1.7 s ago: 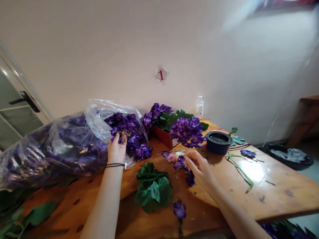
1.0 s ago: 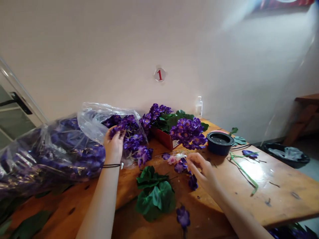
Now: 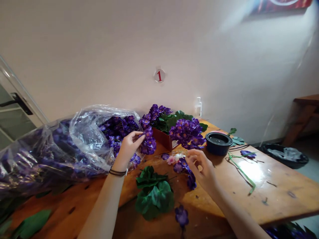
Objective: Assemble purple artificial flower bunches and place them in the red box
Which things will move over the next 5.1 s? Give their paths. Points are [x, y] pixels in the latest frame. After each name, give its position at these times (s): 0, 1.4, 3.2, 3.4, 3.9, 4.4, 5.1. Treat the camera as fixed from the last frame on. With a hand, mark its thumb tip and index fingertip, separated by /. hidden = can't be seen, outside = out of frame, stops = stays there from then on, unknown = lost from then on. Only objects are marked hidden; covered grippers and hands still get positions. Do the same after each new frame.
leafy artificial flower stem with purple blooms: [157, 191] [157, 191] [167, 188] stops
purple flower cluster: [148, 141] [202, 169] hidden hidden hidden hidden hidden
left hand: [146, 136]/[145, 135] [192, 170]/[181, 192] [167, 172]/[166, 173] stops
right hand: [186, 161]/[185, 154] [182, 174]/[179, 165] [222, 125]/[223, 128] [214, 128]/[216, 130] [213, 129]/[216, 131] [215, 126]/[217, 128] [217, 125]/[220, 128]

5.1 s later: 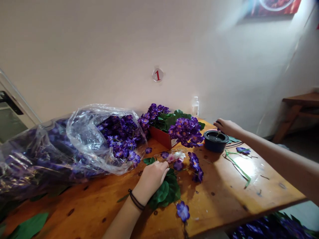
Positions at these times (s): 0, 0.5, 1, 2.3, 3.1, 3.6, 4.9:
leafy artificial flower stem with purple blooms: [167, 185] [167, 182] [166, 179] [166, 177] [165, 178] [163, 175] [159, 176]
purple flower cluster: hidden hidden hidden [190, 150] [188, 151] [183, 157] [171, 154]
left hand: [167, 169]/[165, 171] [167, 166]/[166, 168] [168, 168]/[167, 170] [168, 166]/[168, 167] [167, 165]/[167, 167] [165, 163]/[165, 167] [131, 159]/[126, 158]

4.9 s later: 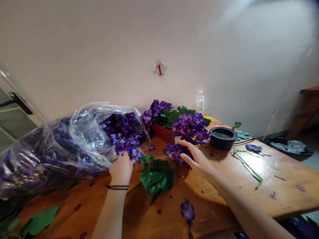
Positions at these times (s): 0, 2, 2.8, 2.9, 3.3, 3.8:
purple flower cluster: [132, 153] [175, 156] [182, 152] [180, 153] [161, 148] [194, 161]
left hand: [133, 157]/[129, 156] [162, 158]/[168, 155] [175, 166]/[169, 162] [179, 168]/[174, 167] [159, 155]/[161, 170] [182, 163]/[180, 186]
right hand: [181, 154]/[179, 142] [186, 152]/[181, 152] [181, 158]/[186, 150] [180, 161]/[184, 155] [184, 160]/[178, 153] [186, 155]/[182, 147]

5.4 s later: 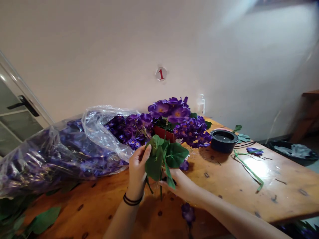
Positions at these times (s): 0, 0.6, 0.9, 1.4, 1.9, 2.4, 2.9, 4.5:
leafy artificial flower stem with purple blooms: [164, 147] [161, 143] [158, 145] [184, 187] [188, 187] [188, 187] [188, 187] [186, 189]
purple flower cluster: hidden [173, 178] [172, 190] [270, 139] hidden hidden hidden [215, 151]
left hand: [150, 147]/[151, 146] [159, 145]/[156, 144] [150, 149]/[150, 146] [178, 174]/[179, 177] [184, 177]/[185, 179] [185, 178]/[185, 180] stops
right hand: [161, 183]/[159, 184] [165, 179]/[167, 180] [164, 194]/[163, 193] [255, 128]/[255, 137] [221, 127]/[223, 129] [222, 124]/[224, 127] [222, 125]/[223, 126] [206, 134]/[209, 146]

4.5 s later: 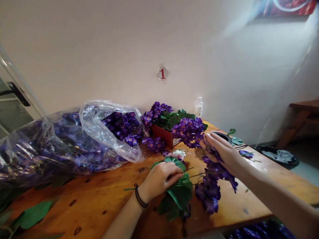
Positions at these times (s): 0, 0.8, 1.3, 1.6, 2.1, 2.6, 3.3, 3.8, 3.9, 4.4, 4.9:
leafy artificial flower stem with purple blooms: [183, 186] [179, 185] [179, 185] [180, 185] [178, 183] [176, 182] [177, 180] [176, 179] [176, 179] [175, 180] [173, 178]
purple flower cluster: [213, 150] [209, 157] [208, 157] [208, 158] [202, 153] [201, 152] [200, 156] [199, 157] [199, 157] [197, 155] [199, 155]
left hand: [183, 177]/[182, 177] [181, 174]/[181, 177] [181, 174]/[181, 176] [181, 174]/[182, 177] [178, 171]/[179, 176] [177, 168]/[177, 173] [177, 170]/[177, 173] [177, 169]/[174, 174] [176, 169]/[174, 174] [176, 170]/[174, 173] [166, 157]/[162, 161]
right hand: [206, 134]/[207, 145] [202, 143]/[203, 149] [202, 144]/[203, 151] [200, 144]/[202, 150] [194, 147]/[195, 151] [189, 160]/[192, 151] [188, 160]/[193, 154] [187, 160]/[192, 156] [187, 160]/[192, 156] [186, 159]/[190, 150] [224, 161]/[223, 159]

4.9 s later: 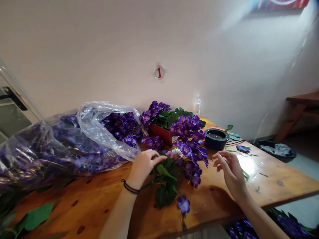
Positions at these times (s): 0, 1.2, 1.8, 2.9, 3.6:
leafy artificial flower stem with purple blooms: [172, 174] [172, 174] [172, 174] [172, 174] [181, 162]
purple flower cluster: [153, 143] [163, 133] [187, 132] [223, 149] [207, 207]
left hand: [163, 155]/[160, 159] [144, 122]/[154, 130] [173, 136]/[171, 143] [190, 156]/[181, 171] [171, 158]/[168, 162]
right hand: [219, 156]/[220, 154] [169, 121]/[169, 118] [190, 124]/[182, 123] [229, 157]/[208, 138] [198, 211]/[191, 206]

